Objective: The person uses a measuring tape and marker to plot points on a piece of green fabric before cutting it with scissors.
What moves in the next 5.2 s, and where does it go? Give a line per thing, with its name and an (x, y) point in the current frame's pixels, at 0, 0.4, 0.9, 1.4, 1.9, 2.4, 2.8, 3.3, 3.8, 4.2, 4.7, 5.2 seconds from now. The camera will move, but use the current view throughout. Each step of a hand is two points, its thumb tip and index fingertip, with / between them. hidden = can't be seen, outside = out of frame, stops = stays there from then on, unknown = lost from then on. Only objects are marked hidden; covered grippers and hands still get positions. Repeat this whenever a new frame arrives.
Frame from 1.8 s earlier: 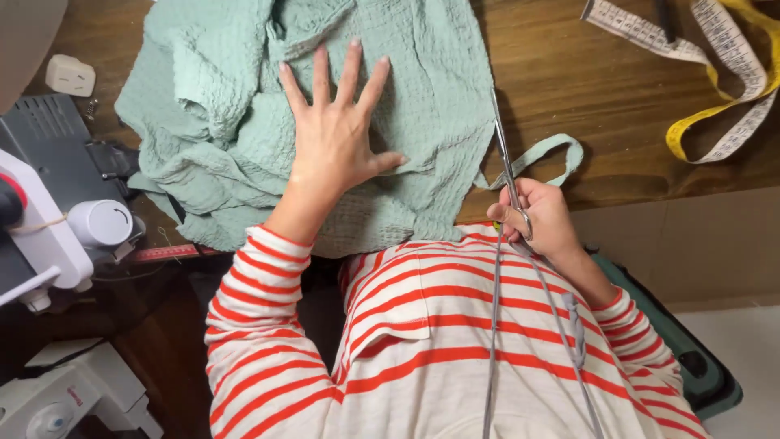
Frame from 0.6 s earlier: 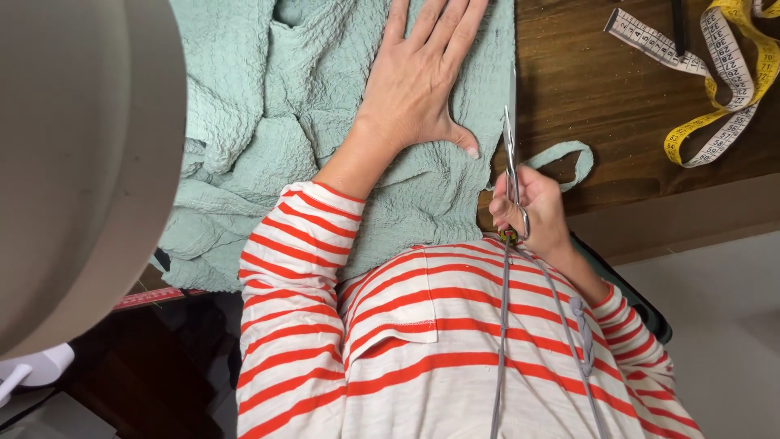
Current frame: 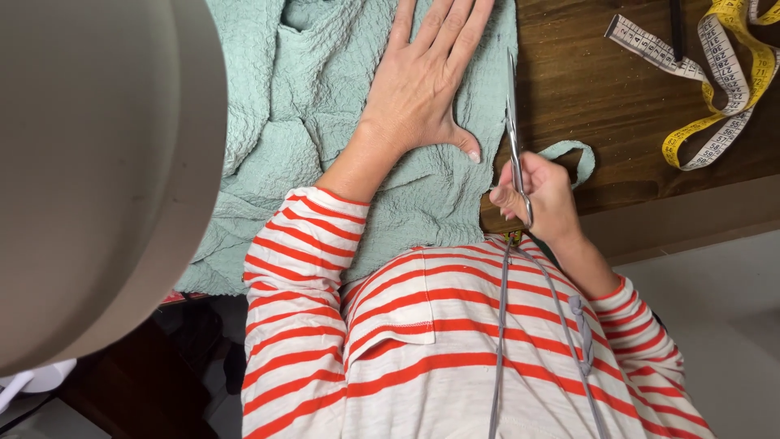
green crinkled fabric: (347, 140) (348, 141) (349, 139) (347, 137) (340, 135) (333, 133) (336, 133) (333, 128) (326, 129) (326, 127) (330, 124) (333, 122)
metal scissors: (514, 144) (515, 135) (513, 112) (511, 98) (517, 118) (504, 93) (507, 98) (502, 84) (510, 138) (507, 132) (500, 118) (494, 101)
left hand: (474, 164)/outside (497, 154)/outside (495, 142)/outside (496, 136)/outside (503, 81)/outside (496, 98)/outside (492, 106)/outside (495, 109)/outside (463, 66)/(436, 18) (477, 94)/(437, 9) (480, 98)/outside (476, 104)/outside
right hand: (491, 192)/(504, 184) (486, 184)/(509, 181) (484, 163)/(511, 161) (486, 147)/(509, 140) (493, 170)/(514, 167) (484, 143)/(499, 139) (487, 146)/(501, 141) (475, 134)/(499, 132) (493, 186)/(512, 181) (493, 185)/(507, 179) (482, 175)/(504, 166) (478, 155)/(494, 145)

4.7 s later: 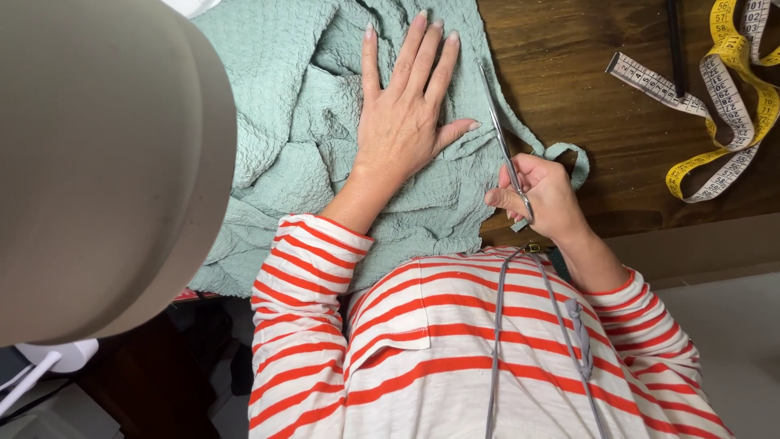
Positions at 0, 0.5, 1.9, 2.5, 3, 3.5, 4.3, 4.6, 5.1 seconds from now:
green crinkled fabric: (341, 144) (344, 142) (353, 133) (353, 131) (352, 131) (339, 150) (345, 148) (346, 140) (353, 132)
metal scissors: (503, 144) (498, 129) (493, 82) (492, 70) (501, 93) (581, 27) (550, 139) (536, 123) (518, 92)
left hand: (483, 125)/(454, 37) (480, 131)/(451, 35) (483, 134)/(448, 29) (483, 136)/(445, 30) (458, 107)/(411, 9) (403, 92)/(399, 99) (448, 125)/(474, 60) (457, 134)/(478, 67) (465, 137)/(482, 67)
right hand: (484, 197)/(506, 190) (480, 179)/(497, 170) (474, 138)/(499, 132) (473, 124)/(495, 119) (480, 149)/(501, 142) (525, 84)/(560, 77) (559, 193)/(551, 186) (537, 164)/(534, 161) (508, 142)/(522, 139)

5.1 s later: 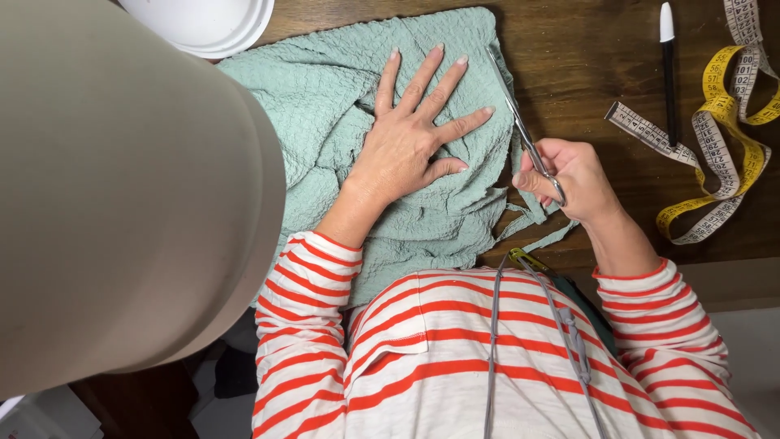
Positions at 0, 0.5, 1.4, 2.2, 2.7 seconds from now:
green crinkled fabric: (366, 159) (367, 158) (373, 166) (363, 172) (453, 280)
metal scissors: (524, 132) (521, 119) (524, 115) (644, 143) outside
left hand: (472, 171)/(493, 109) (476, 175)/(497, 109) (474, 203)/(508, 125) (303, 176)/(246, 131) outside
right hand: (511, 178)/(525, 175) (511, 165)/(518, 162) (518, 164)/(524, 154) (601, 181)/(595, 179) (700, 51)/(762, 40)

